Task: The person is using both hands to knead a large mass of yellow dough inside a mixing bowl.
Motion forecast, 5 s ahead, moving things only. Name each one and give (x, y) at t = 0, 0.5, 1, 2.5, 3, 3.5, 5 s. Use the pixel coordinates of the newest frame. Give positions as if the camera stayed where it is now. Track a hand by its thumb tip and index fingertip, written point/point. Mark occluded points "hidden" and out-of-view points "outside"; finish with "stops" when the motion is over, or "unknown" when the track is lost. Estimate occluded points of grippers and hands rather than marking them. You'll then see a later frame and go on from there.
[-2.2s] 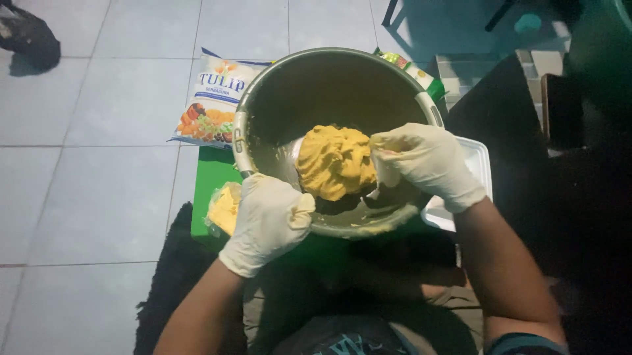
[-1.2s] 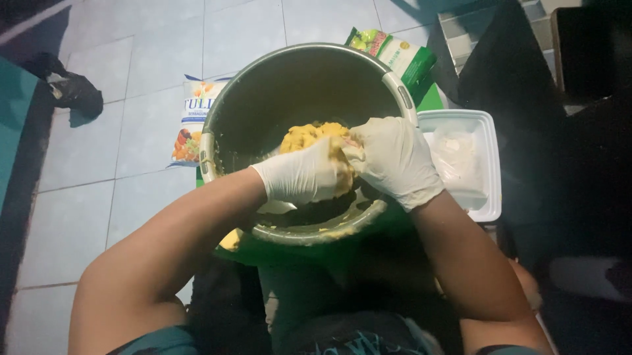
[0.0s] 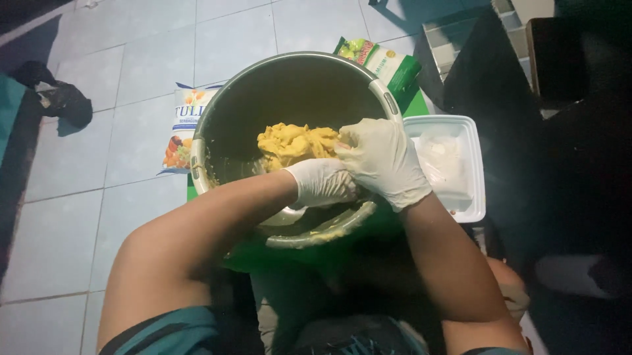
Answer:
yellow dough: (299, 153) (289, 153) (299, 154) (297, 152) (295, 144) (292, 137) (309, 145)
left hand: (355, 179)/(354, 173) (338, 158)/(329, 158) (316, 130)/(316, 129) (310, 153)/(309, 149) (329, 176)/(324, 168) (344, 157)/(336, 161) (311, 119)/(307, 119)

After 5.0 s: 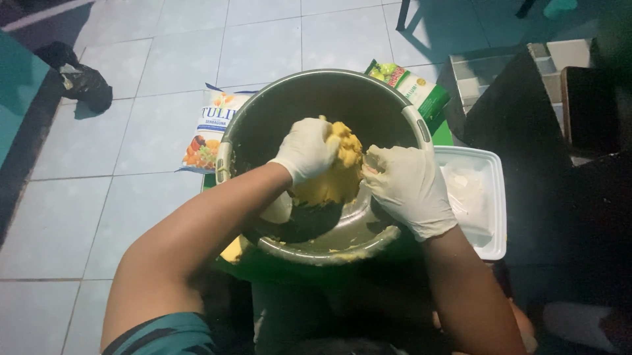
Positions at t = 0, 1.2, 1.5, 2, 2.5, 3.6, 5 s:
yellow dough: (328, 165) (325, 171) (334, 172) (333, 174) (331, 173) (322, 179) (323, 183)
left hand: (334, 140)/(329, 139) (317, 128)/(304, 150) (350, 160)/(333, 149) (359, 181)/(337, 167) (318, 119)/(310, 140) (345, 133)/(342, 145) (337, 171)/(333, 175)
right hand: (353, 168)/(369, 163) (353, 170)/(369, 169) (357, 168)/(370, 164) (355, 167)/(369, 169) (359, 166)/(366, 167) (347, 164)/(358, 155) (342, 166)/(352, 163)

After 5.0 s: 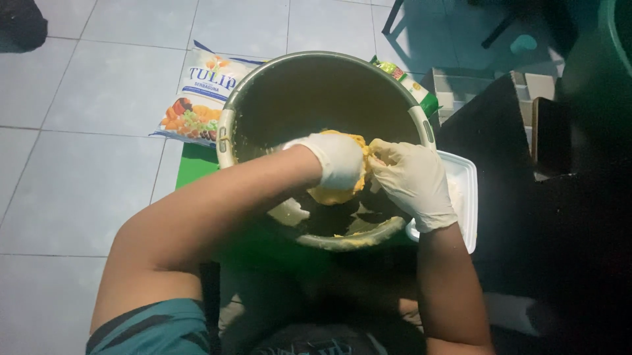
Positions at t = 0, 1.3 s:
yellow dough: (337, 170) (321, 170)
left hand: (356, 159)/(345, 163) (273, 196)/(260, 192)
right hand: (361, 154)/(367, 153) (318, 137)/(315, 141)

